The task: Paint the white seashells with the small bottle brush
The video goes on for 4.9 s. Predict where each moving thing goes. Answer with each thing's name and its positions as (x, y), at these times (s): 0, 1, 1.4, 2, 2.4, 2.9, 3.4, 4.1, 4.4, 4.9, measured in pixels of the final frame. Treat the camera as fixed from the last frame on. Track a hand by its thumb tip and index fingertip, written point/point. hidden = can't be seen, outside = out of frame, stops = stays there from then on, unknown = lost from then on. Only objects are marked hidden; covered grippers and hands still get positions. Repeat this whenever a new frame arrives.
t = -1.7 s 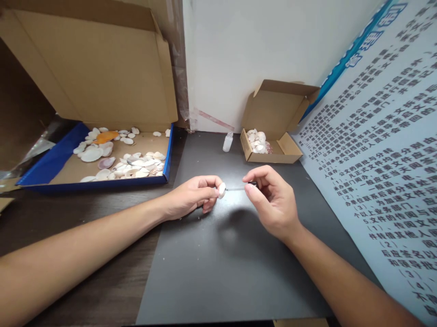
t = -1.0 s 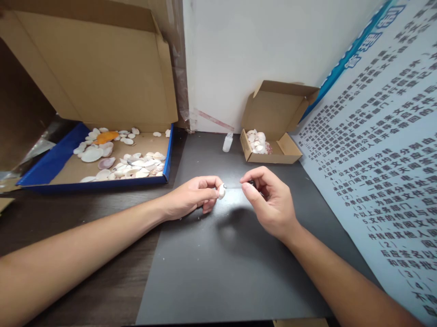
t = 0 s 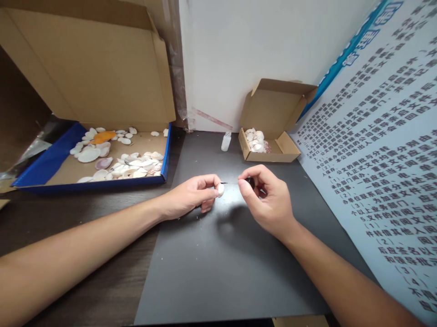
small white seashell: (221, 189) (219, 188) (220, 189) (219, 189) (218, 189) (218, 189) (218, 190) (219, 188) (216, 189) (206, 179)
small bottle brush with black cap: (238, 183) (236, 184) (238, 186) (239, 184) (236, 186) (236, 187) (236, 186) (239, 187) (237, 184) (220, 167)
left hand: (225, 193)/(219, 195) (222, 196)/(217, 194) (221, 196)/(217, 194) (221, 195)/(218, 193) (220, 195)/(216, 193) (221, 196)/(216, 194) (221, 195)/(216, 194) (220, 197)/(216, 193) (218, 195)/(215, 192) (210, 184)/(203, 187)
right hand: (239, 185)/(240, 187) (240, 185)/(240, 185) (241, 184)/(243, 182) (240, 185)/(242, 182) (240, 185)/(241, 183) (239, 186)/(241, 187) (237, 187)/(239, 186) (237, 189)/(238, 188) (239, 186)/(239, 186) (226, 162)/(223, 167)

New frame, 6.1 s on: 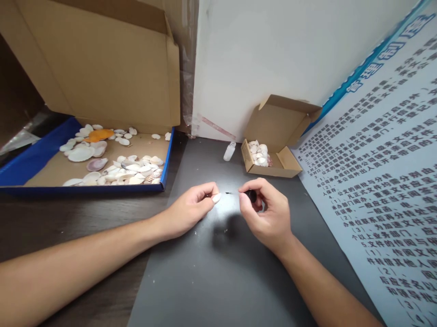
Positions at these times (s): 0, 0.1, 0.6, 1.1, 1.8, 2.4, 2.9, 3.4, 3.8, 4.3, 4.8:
left hand: (223, 197)/(211, 205) (222, 198)/(212, 205) (219, 202)/(211, 206) (220, 202)/(211, 206) (219, 205)/(211, 206) (219, 206)/(211, 208) (221, 206)/(214, 207) (221, 207)/(214, 207) (220, 208)/(214, 208) (222, 205)/(217, 206) (222, 203)/(218, 206)
right hand: (243, 197)/(241, 198) (243, 197)/(241, 196) (243, 198)/(242, 195) (242, 200)/(243, 195) (242, 201)/(243, 198) (243, 198)/(245, 195) (243, 197)/(246, 195) (243, 199)/(246, 194) (243, 198)/(245, 193) stops

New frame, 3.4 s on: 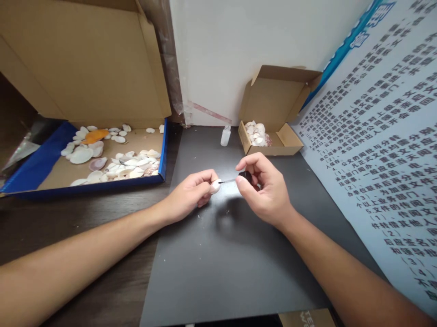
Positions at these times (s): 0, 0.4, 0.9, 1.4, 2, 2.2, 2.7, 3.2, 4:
small white seashell: (215, 186) (216, 185) (218, 183) (218, 182) (219, 181) (218, 180) (218, 181) (216, 178) (212, 171)
left hand: (218, 189)/(211, 190) (218, 190)/(212, 191) (219, 188)/(214, 189) (218, 186)/(215, 189) (218, 184)/(215, 187) (218, 185)/(215, 187) (219, 184)/(216, 186) (219, 182)/(214, 184) (215, 174)/(206, 179)

